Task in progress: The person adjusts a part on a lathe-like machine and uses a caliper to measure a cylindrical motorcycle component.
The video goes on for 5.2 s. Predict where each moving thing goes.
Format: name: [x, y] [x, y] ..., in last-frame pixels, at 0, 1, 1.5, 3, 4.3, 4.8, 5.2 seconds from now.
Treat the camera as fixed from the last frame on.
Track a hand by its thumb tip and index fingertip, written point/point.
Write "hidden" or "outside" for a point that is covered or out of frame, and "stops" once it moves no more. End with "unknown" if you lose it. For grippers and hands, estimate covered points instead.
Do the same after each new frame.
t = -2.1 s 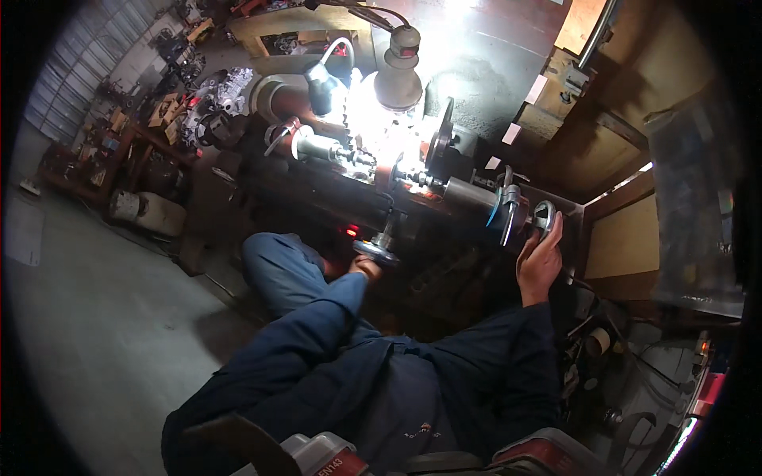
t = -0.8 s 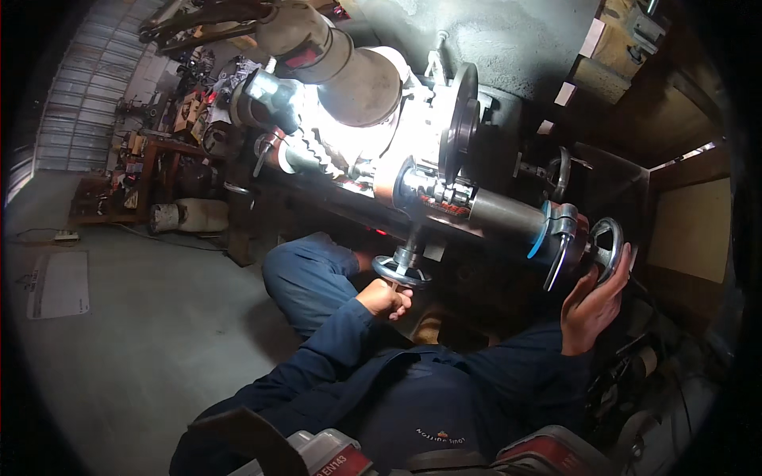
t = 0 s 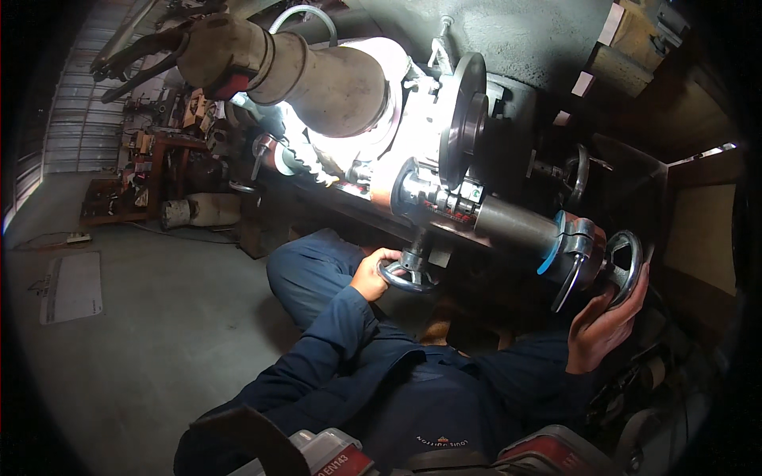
spoked metal spindle handwheel: [620, 268] [628, 264] [641, 254] [626, 259] [621, 264] stops
left hand: [403, 270]/[402, 256] [281, 305]/[279, 302] [318, 231]/[318, 224] [353, 186]/[360, 178] [280, 264]/[283, 262] [283, 263]/[285, 257] [286, 258]/[288, 254]
right hand: [614, 287]/[648, 267] [631, 279]/[660, 247] [646, 262]/[670, 237] [618, 274]/[654, 254] [459, 263]/[461, 264] [484, 275]/[489, 269] [493, 265]/[500, 260]

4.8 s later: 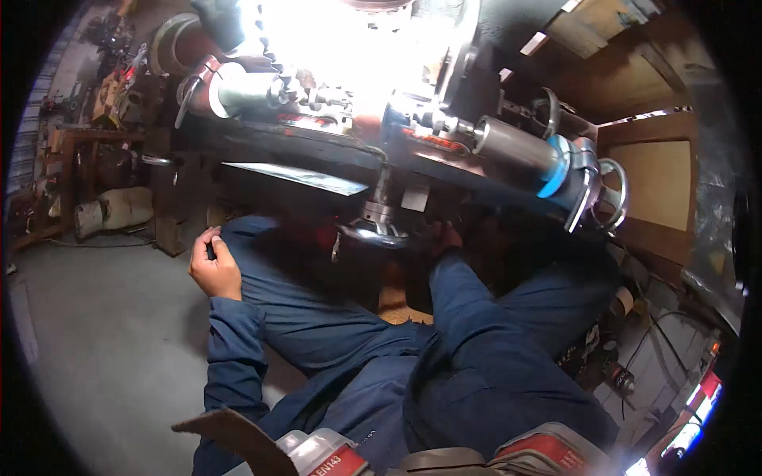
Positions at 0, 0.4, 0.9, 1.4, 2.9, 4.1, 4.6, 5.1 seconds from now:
segmented flexible coolant hose: hidden hidden hidden hidden outside [296, 1] outside [266, 67]
right hand: [428, 236]/[432, 229] [434, 226]/[440, 220] [426, 219]/[443, 216] [434, 219]/[443, 224] [649, 198]/[651, 174] [617, 176]/[627, 160] [616, 179]/[631, 162] [636, 206]/[636, 179]

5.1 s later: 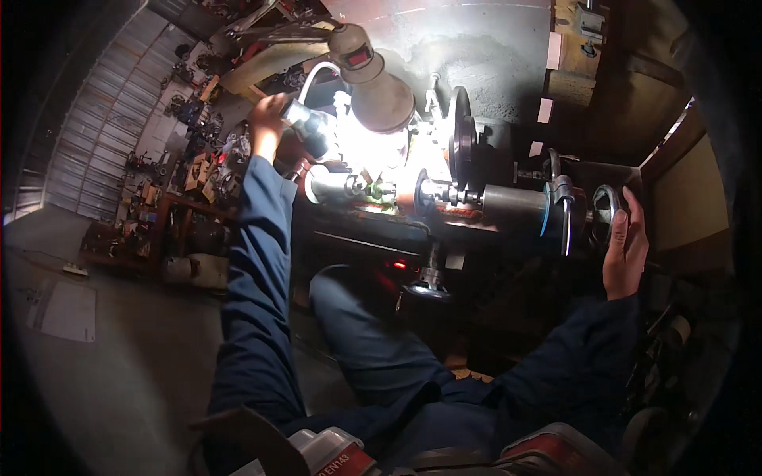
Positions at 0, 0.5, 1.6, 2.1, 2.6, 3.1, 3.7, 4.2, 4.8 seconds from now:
segmented flexible coolant hose: [342, 121] [342, 121] [342, 121] [342, 121] [342, 121] [356, 117] [363, 118] [357, 120] [349, 122]
left hand: [284, 96]/[288, 101] [338, 112]/[332, 113] [336, 117]/[332, 116] [339, 114]/[335, 113] [293, 161]/[289, 158] [358, 147]/[352, 154] [365, 150]/[358, 147] [366, 146]/[353, 144] [365, 154]/[350, 149]
right hand: [627, 212]/[629, 191] [623, 214]/[622, 192] [623, 213]/[621, 189] [623, 215]/[620, 190] [615, 211]/[623, 189] [613, 209]/[621, 187] [616, 210]/[624, 189] [616, 212]/[623, 189] [612, 223]/[625, 197]

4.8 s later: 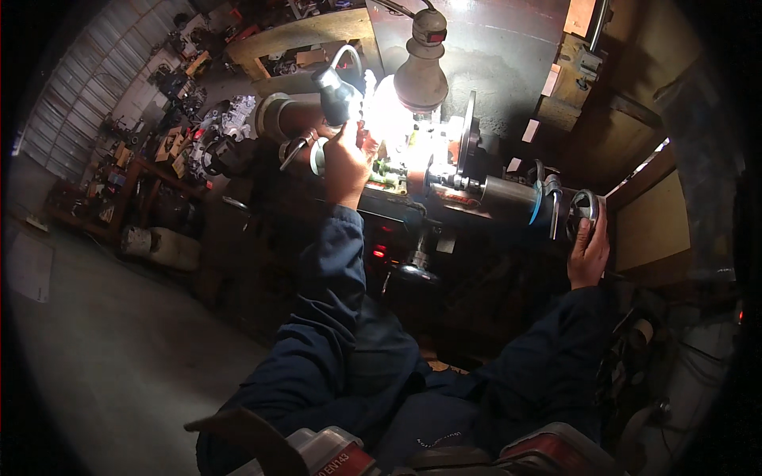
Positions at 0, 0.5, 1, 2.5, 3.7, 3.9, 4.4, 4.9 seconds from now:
left hand: [379, 132]/[365, 125] [367, 131]/[351, 128] [322, 280]/[292, 259] [301, 137]/[291, 134] [308, 136]/[302, 133] stops
right hand: [587, 220]/[599, 201] [584, 223]/[601, 199] [589, 194]/[590, 183] [581, 221]/[595, 202] [592, 204]/[597, 192] [591, 214]/[600, 202] [593, 202]/[596, 192] [592, 206]/[596, 196]

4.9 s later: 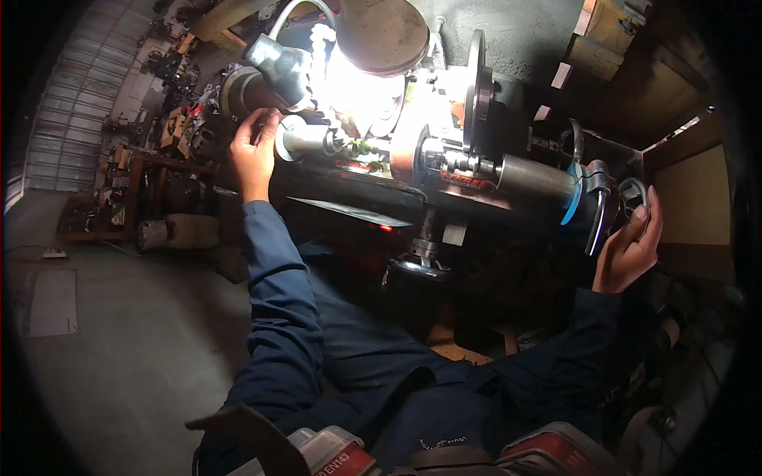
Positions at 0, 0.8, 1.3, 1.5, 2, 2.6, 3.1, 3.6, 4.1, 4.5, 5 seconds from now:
left hand: [275, 116]/[269, 109] [441, 277]/[420, 227] [430, 272]/[423, 250] [418, 268]/[417, 249] [394, 251]/[406, 242] [407, 258]/[414, 240] [402, 249]/[410, 241] [390, 270]/[396, 234] [290, 103]/[282, 93] [289, 103]/[286, 101] [289, 101]/[276, 79]
right hand: [646, 205]/[651, 188] [639, 226]/[655, 200] [638, 218]/[658, 204] [638, 219]/[658, 204] [643, 198]/[653, 180] [647, 181]/[650, 167] [646, 204]/[656, 187] [647, 193]/[653, 176] [640, 163]/[640, 163] [637, 172]/[637, 167] [650, 201]/[656, 183]

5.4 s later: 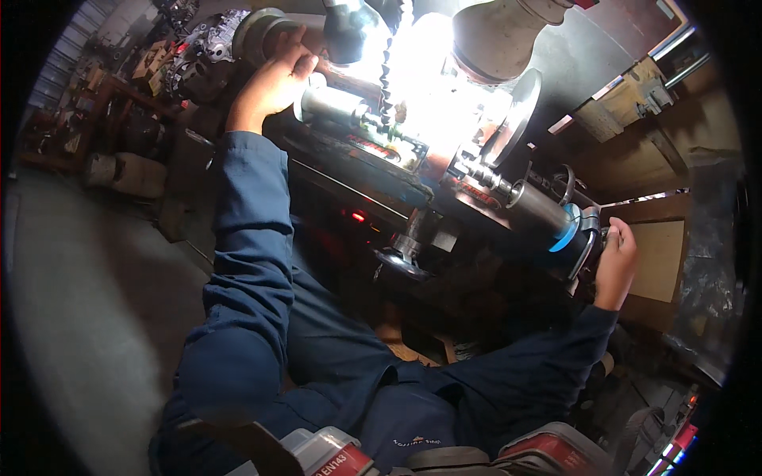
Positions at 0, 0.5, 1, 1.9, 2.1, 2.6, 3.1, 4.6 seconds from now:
left hand: [314, 60]/[306, 32] [315, 58]/[306, 30] [313, 61]/[307, 35] [314, 58]/[310, 52] stops
right hand: [618, 225]/[617, 217] [625, 248]/[625, 234] [622, 239]/[621, 227] [624, 252]/[626, 239] [622, 256]/[625, 242] [607, 275]/[618, 266] [623, 257]/[625, 243] [621, 235]/[619, 226]

